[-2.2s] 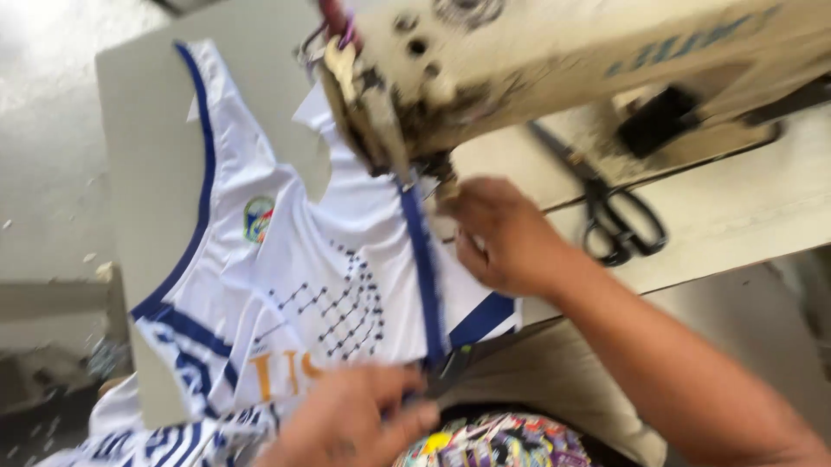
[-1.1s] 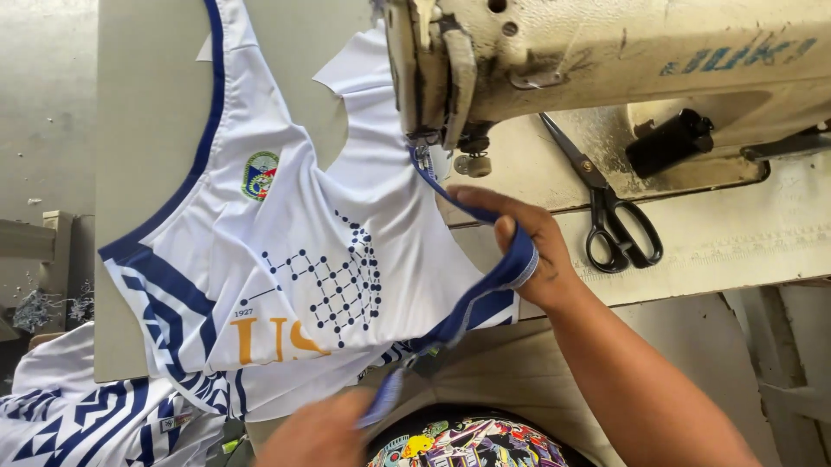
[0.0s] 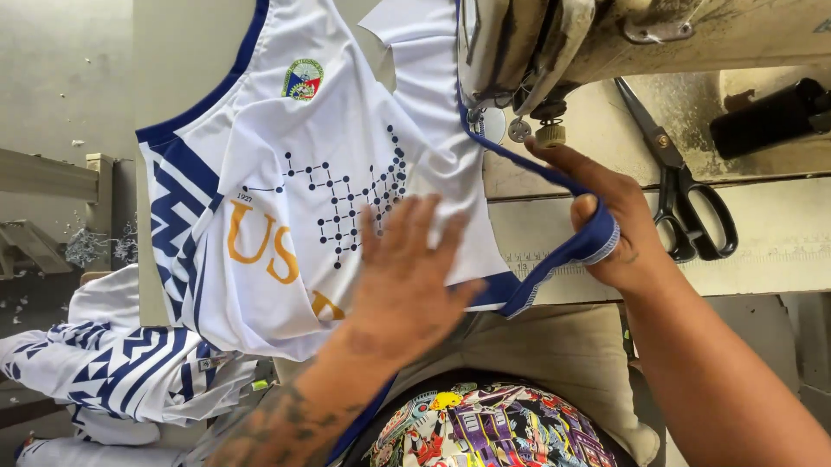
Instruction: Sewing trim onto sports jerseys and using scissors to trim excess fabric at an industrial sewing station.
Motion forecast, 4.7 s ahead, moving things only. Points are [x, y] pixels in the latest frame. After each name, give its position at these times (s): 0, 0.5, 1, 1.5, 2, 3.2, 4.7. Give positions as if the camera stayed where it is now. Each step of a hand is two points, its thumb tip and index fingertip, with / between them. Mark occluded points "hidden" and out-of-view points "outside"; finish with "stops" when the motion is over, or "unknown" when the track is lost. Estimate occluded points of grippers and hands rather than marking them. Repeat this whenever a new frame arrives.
white jersey with navy pattern and gold lettering: [325, 201] [336, 203] [340, 195] [337, 189] [345, 150] [342, 137] [361, 104]
navy blue trim strip: [591, 233] [475, 232] [476, 226] [479, 230] [476, 203] [551, 211] [482, 199]
left hand: [471, 280]/[452, 216] [482, 317]/[478, 229] [480, 324]/[480, 244] [472, 214]/[467, 167] [468, 174]/[480, 101] [512, 290]/[493, 206] [474, 192]/[474, 143]
right hand: [584, 202]/[536, 148] [482, 316]/[463, 248] [471, 311]/[464, 258] [459, 321]/[465, 268] [455, 258]/[465, 216] [544, 235]/[516, 161] [477, 274]/[466, 228]

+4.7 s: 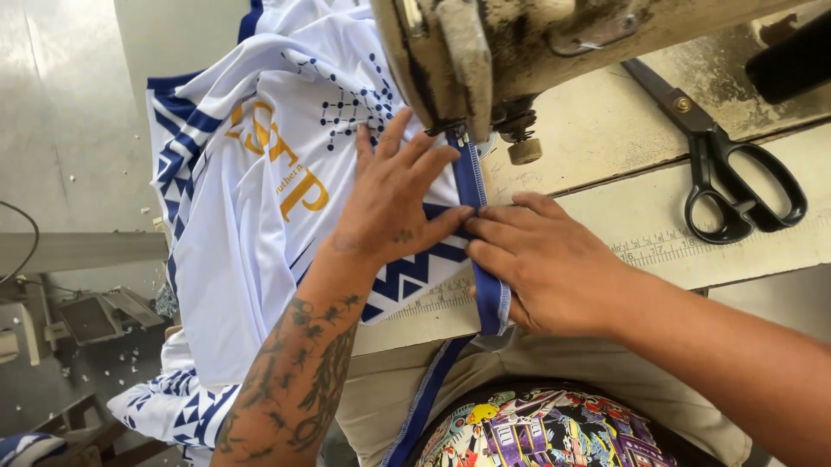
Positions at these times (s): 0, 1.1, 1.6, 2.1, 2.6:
white jersey with navy pattern and gold lettering: [318, 162] [306, 150] [310, 140] [303, 139] [292, 117]
navy blue trim strip: [478, 214] [526, 230] [476, 211] [474, 199] [470, 186]
left hand: [468, 208]/[458, 157] [524, 248]/[475, 171] [482, 257]/[474, 184] [450, 178]/[446, 150] [445, 151]/[444, 106]
right hand: [486, 294]/[468, 247] [494, 249]/[465, 186] [508, 256]/[451, 209] [508, 284]/[468, 240] [486, 222]/[456, 204]

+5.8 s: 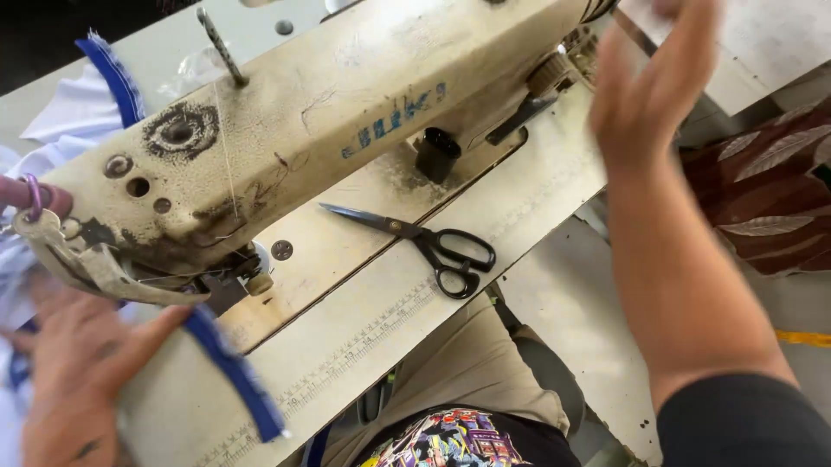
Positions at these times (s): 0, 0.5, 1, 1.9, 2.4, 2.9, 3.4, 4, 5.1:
white jersey with navy pattern and gold lettering: [26, 259] outside outside outside [331, 425] [317, 412] [310, 411] [296, 410] [296, 418]
navy blue trim strip: [214, 344] [114, 339] [113, 371] [233, 365] [356, 364] [348, 379] [341, 382] [307, 371] [305, 378]
black-handled scissors: [418, 235] [436, 298] [291, 417] [434, 214] stops
left hand: [188, 305]/[102, 251] [202, 402]/[93, 348] [216, 423]/[103, 368] [147, 436]/[108, 408] [327, 388]/[298, 357] [308, 408]/[288, 374] [302, 416]/[288, 388] [264, 390]/[239, 369] [271, 358]/[245, 392]

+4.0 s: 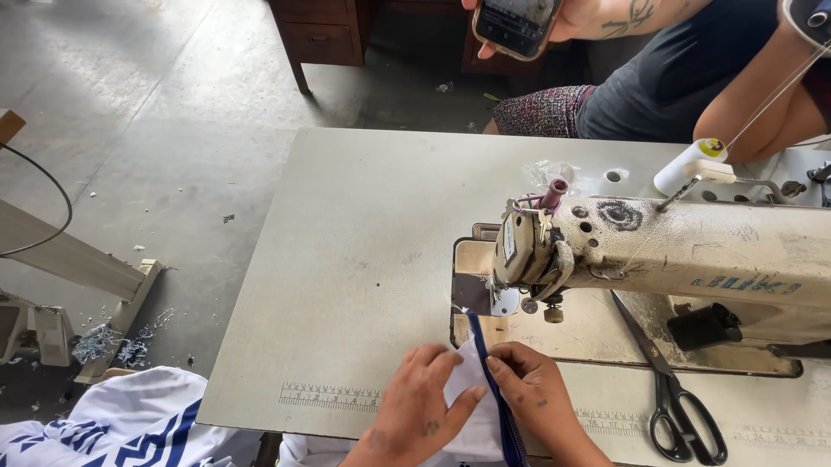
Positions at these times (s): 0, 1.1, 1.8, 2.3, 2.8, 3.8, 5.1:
white jersey with navy pattern and gold lettering: [474, 422] [471, 427] [463, 430] [468, 447] [455, 459] [479, 431] [478, 447]
navy blue trim strip: [500, 402] [497, 406] [488, 410] [497, 432] [484, 412] [516, 393] [519, 385]
left hand: [481, 387]/[462, 361] [497, 372]/[458, 379] [480, 364]/[469, 377] [482, 371]/[471, 379] [472, 332]/[448, 346] [513, 389]/[500, 329] [495, 333]/[502, 303]
right hand: [489, 361]/[483, 363] [490, 369]/[485, 370] [479, 380]/[469, 375] [474, 393]/[476, 399] outside [511, 361]/[508, 318] [526, 398]/[519, 369]

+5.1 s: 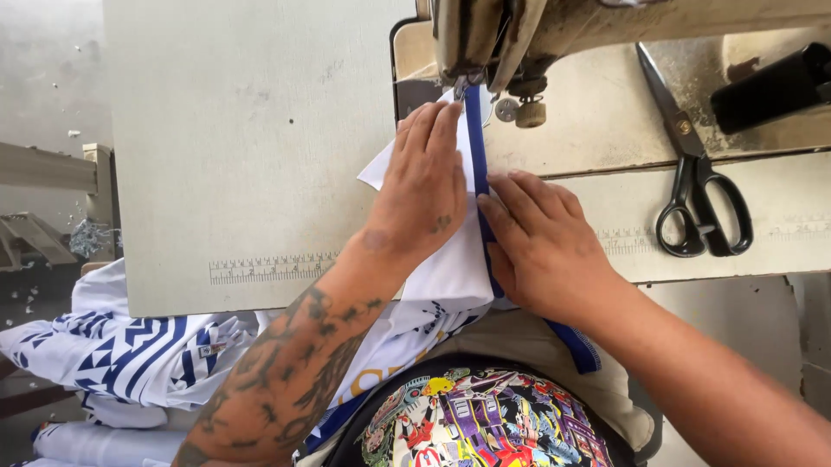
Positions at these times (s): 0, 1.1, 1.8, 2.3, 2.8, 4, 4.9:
white jersey with navy pattern and gold lettering: [435, 298] [427, 277] [437, 282] [438, 289] [446, 297] [423, 258] [382, 228]
navy blue trim strip: [484, 221] [493, 236] [498, 232] [500, 241] [516, 249] [493, 194] [506, 214]
left hand: [450, 156]/[456, 111] [445, 88]/[457, 28] [420, 104]/[424, 86] [444, 145]/[459, 113] [473, 178]/[473, 143] [439, 107]/[444, 95] [466, 167]/[477, 132]
right hand: [494, 235]/[483, 200] [490, 211]/[471, 167] [517, 230]/[505, 201] [561, 301]/[560, 288] [586, 327]/[580, 345] [514, 244]/[493, 210] [554, 341]/[543, 335]

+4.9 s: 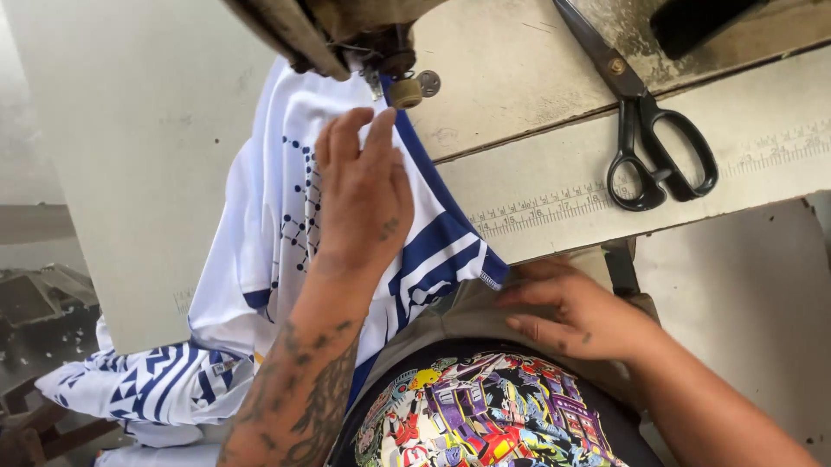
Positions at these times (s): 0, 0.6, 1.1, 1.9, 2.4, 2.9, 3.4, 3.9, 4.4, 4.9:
white jersey with navy pattern and gold lettering: [312, 233] [297, 242] [319, 233] [309, 201] [254, 178] [249, 176] [226, 133] [193, 103] [216, 125] [200, 146]
navy blue trim strip: [441, 195] [414, 160] [424, 160] [428, 168] [424, 166] [426, 163] [426, 167] [428, 156] [436, 169] [376, 123]
left hand: [389, 154]/[391, 114] [366, 161]/[377, 120] [391, 173]/[388, 129] [355, 111]/[347, 31] [309, 236]/[324, 217] [398, 192]/[404, 155] [370, 137]/[363, 90] [338, 67]/[382, 46] [386, 78]/outside [331, 94]/[269, 28]
right hand: [514, 318]/[507, 312] [463, 203]/[430, 181] [465, 208]/[440, 187] [422, 173]/[401, 138] [458, 216]/[429, 182] [463, 201]/[432, 173] [440, 168]/[415, 133] [441, 158]/[420, 108] unknown

